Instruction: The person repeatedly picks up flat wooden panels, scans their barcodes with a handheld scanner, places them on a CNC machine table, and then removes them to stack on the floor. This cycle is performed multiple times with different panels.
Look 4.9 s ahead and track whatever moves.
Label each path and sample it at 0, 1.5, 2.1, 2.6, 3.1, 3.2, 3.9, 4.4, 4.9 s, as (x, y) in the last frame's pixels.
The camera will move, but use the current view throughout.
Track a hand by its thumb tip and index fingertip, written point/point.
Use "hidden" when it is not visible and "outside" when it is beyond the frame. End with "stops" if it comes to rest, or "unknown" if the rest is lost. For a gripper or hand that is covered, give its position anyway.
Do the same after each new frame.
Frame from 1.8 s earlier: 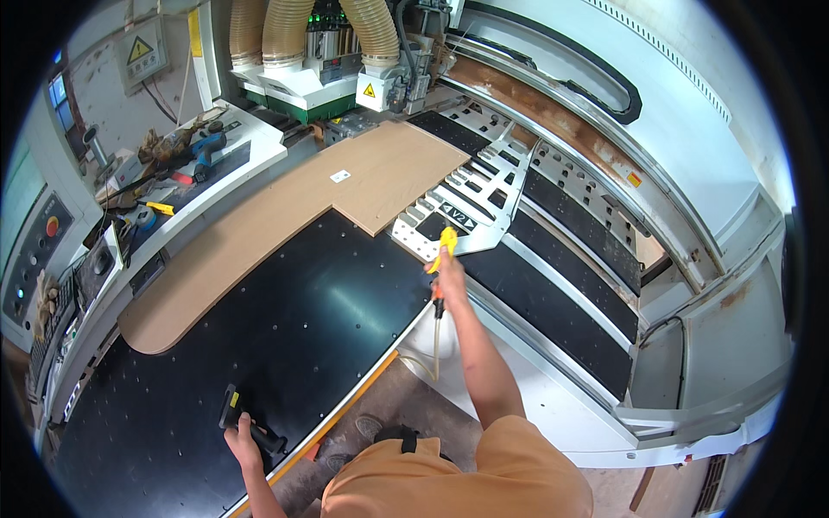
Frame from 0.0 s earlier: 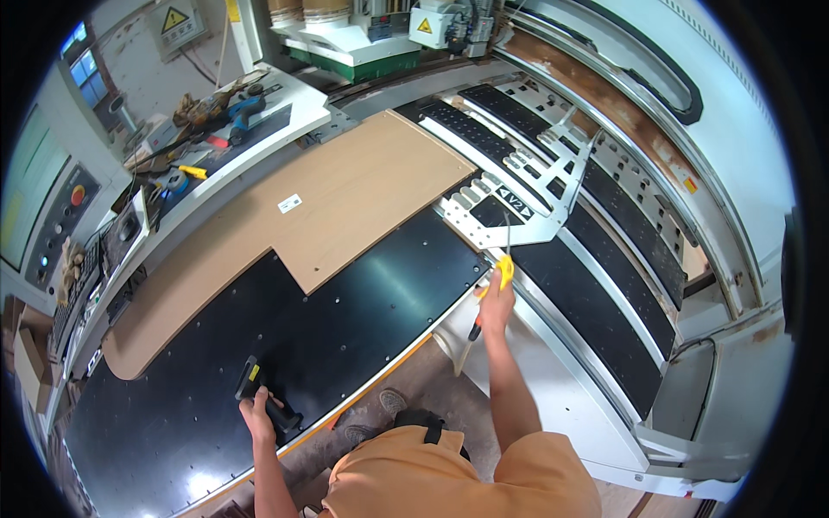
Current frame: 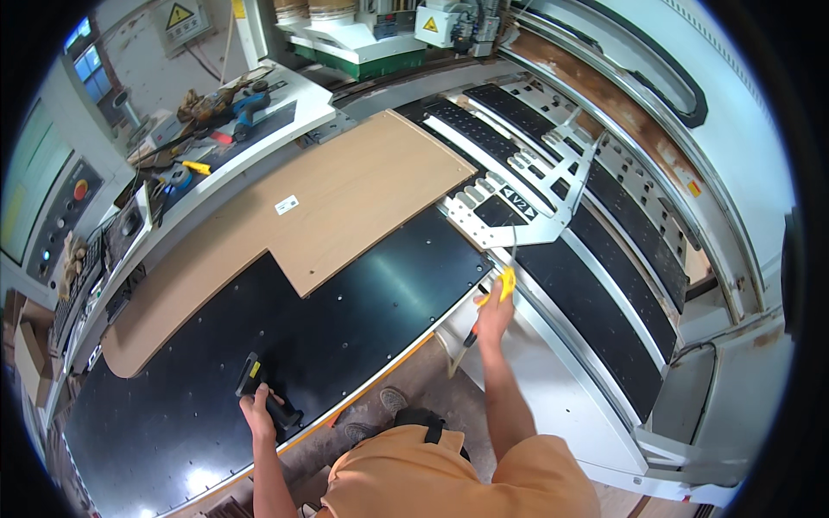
black handheld barcode scanner: (259, 387) (237, 446) (219, 467) outside outside outside outside outside outside
yellow air blow gun: (505, 282) hidden (367, 396) stops
L-shaped wooden panel with drilled holes and groove: (282, 219) (256, 317) (193, 392) (132, 449) (122, 465) stops
plain L-shaped wooden panel: hidden outside outside outside outside outside outside outside (210, 469)
left hand: (263, 384)/(268, 389) (244, 444)/(247, 448) (227, 466)/(220, 465) outside outside outside outside outside outside
right hand: (497, 283)/(496, 279) (443, 313)/(450, 288) (397, 352)/(391, 324) (266, 455)/(240, 434) (211, 489)/(194, 467) (214, 493)/(196, 473) outside (318, 389)/(329, 394) (405, 282)/(406, 291)

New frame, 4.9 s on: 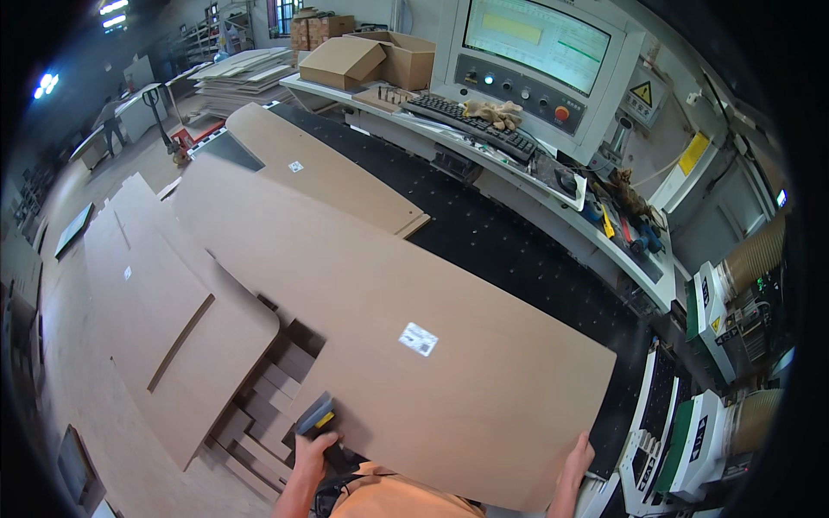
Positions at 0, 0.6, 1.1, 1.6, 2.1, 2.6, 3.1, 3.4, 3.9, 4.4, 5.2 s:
black handheld barcode scanner: (321, 425) (459, 357) (510, 328) (492, 328) (428, 315) (417, 314) (429, 317) (437, 311) (301, 317) (281, 264) (348, 365)
L-shaped wooden panel with drilled holes and groove: (298, 168) (298, 168) (298, 168) (298, 168) (298, 168) (298, 168) (298, 168) (298, 168) (298, 168) (298, 168) (331, 219)
plain L-shaped wooden panel: (414, 330) (542, 312) (560, 288) (575, 285) (586, 285) (615, 291) (625, 291) (614, 289) (611, 289) (620, 300) (626, 317)
left hand: (333, 436)/(326, 416) (469, 367)/(467, 366) (520, 333)/(514, 343) (499, 332)/(493, 344) (435, 314)/(430, 319) (420, 314)/(417, 325) (429, 316)/(427, 323) (445, 318)/(441, 322) (311, 320)/(308, 324) (287, 256)/(293, 263) (355, 372)/(357, 370)
right hand: (588, 432)/(575, 432) (619, 439)/(610, 445) (637, 384)/(634, 399) (556, 389)/(572, 371) (511, 343)/(543, 319) (543, 358)/(570, 334) (561, 371)/(585, 347) (565, 367)/(587, 345) (566, 361)/(589, 341) (559, 335)/(575, 328) (425, 370)/(416, 371)

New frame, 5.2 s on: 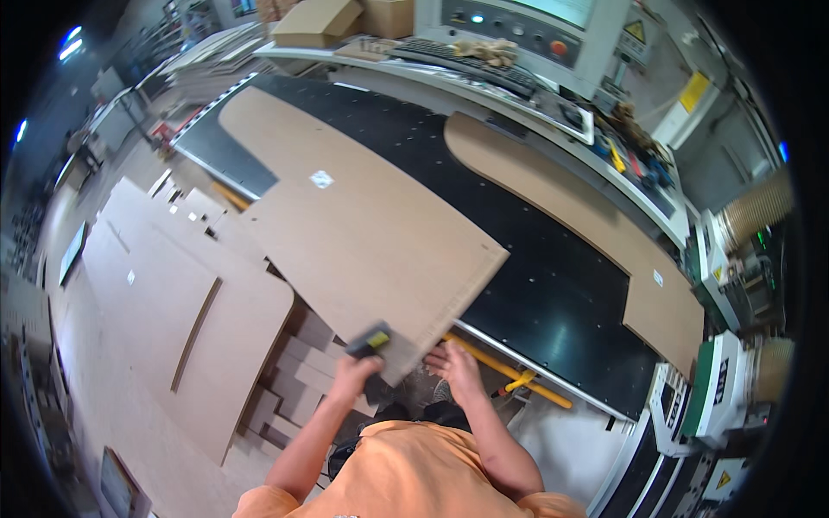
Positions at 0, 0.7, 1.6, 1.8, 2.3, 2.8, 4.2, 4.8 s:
black handheld barcode scanner: (369, 351) (337, 356) outside outside outside outside outside outside
L-shaped wooden panel with drilled holes and groove: (326, 194) (453, 317) (223, 504) outside outside outside outside outside
left hand: (378, 358)/(379, 353) (347, 361)/(347, 358) outside outside outside outside outside outside
right hand: (448, 344)/(439, 344) (588, 429)/(574, 430) (457, 449)/(449, 443) (350, 445)/(361, 440) (212, 424)/(230, 414) outside/(220, 510) outside outside

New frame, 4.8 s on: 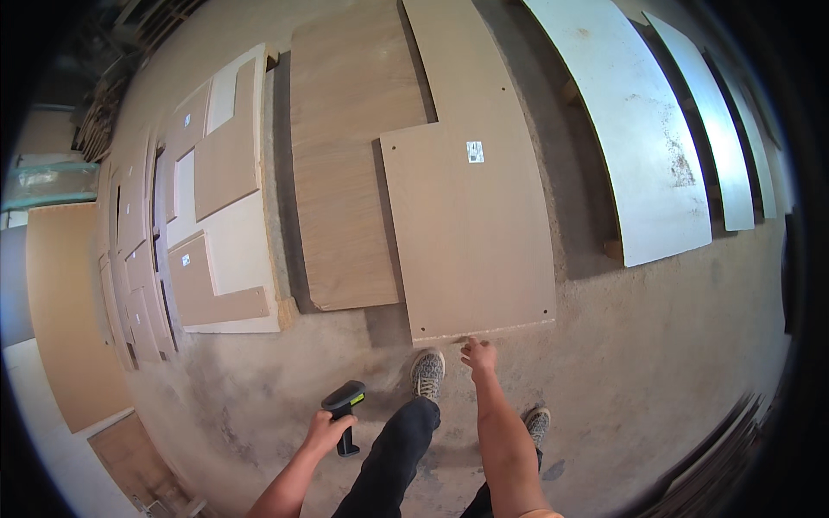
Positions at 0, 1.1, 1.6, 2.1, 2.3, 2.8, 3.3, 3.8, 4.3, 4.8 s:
black handheld barcode scanner: (345, 407) (325, 449) outside outside hidden outside outside hidden hidden hidden
left hand: (353, 419)/(346, 425) (326, 479)/(316, 454) outside outside unknown
right hand: (470, 335)/(469, 339) (548, 511)/(545, 510) (556, 513)/(557, 509) unknown

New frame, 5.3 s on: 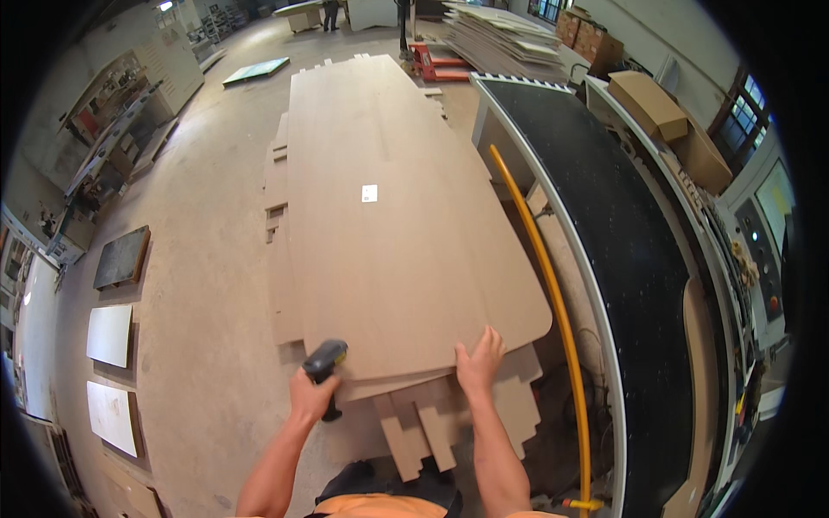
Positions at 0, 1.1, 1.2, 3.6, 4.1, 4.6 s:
black handheld barcode scanner: (325, 366) (353, 308) (356, 309) hidden hidden outside
yellow air blow gun: (586, 505) (586, 505) (586, 505) (586, 505) outside outside
long rectangular wooden panel: (373, 198) (391, 327) (392, 328) (432, 339) stops
left hand: (336, 380)/(327, 370) (324, 324)/(326, 310) (327, 324)/(329, 311) unknown
right hand: (460, 347)/(489, 327) (488, 466)/(507, 457) (488, 465)/(506, 456) (543, 500)/(549, 502) (577, 517)/(570, 514) outside

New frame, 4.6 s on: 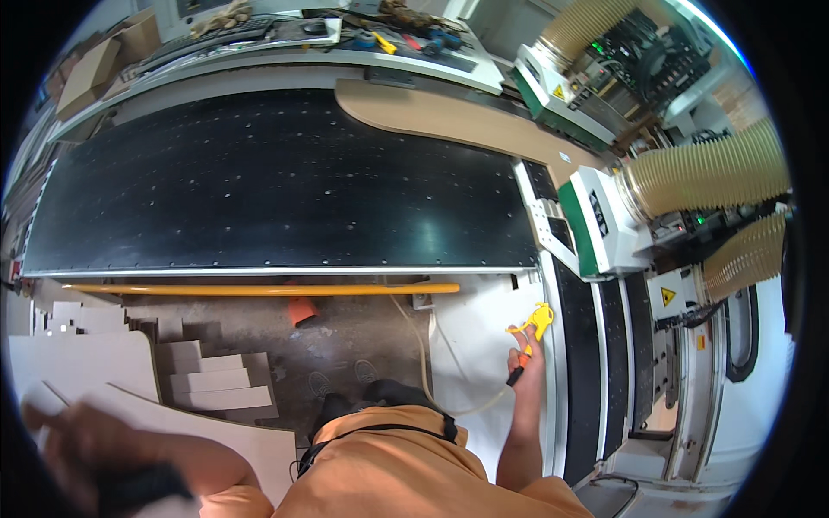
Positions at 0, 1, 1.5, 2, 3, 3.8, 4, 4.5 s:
black handheld barcode scanner: (136, 490) (346, 401) (307, 391) (308, 387) (261, 368) (279, 330) (275, 331) (267, 335)
yellow air blow gun: (536, 324) (346, 405) (407, 391) (419, 375) (370, 402) (405, 372) (404, 371) (404, 391)
left hand: (87, 463)/(76, 413) (345, 418)/(328, 409) (307, 410)/(291, 402) (316, 407)/(298, 396) (273, 369)/(270, 361) (300, 341)/(295, 338) (297, 340)/(293, 337) (286, 339)/(288, 341)
right hand: (531, 332)/(522, 327) (411, 391)/(392, 382) (445, 390)/(439, 378) (438, 380)/(440, 370) (410, 391)/(407, 394) (433, 364)/(413, 381) (430, 365)/(418, 385) (434, 381)/(441, 390)

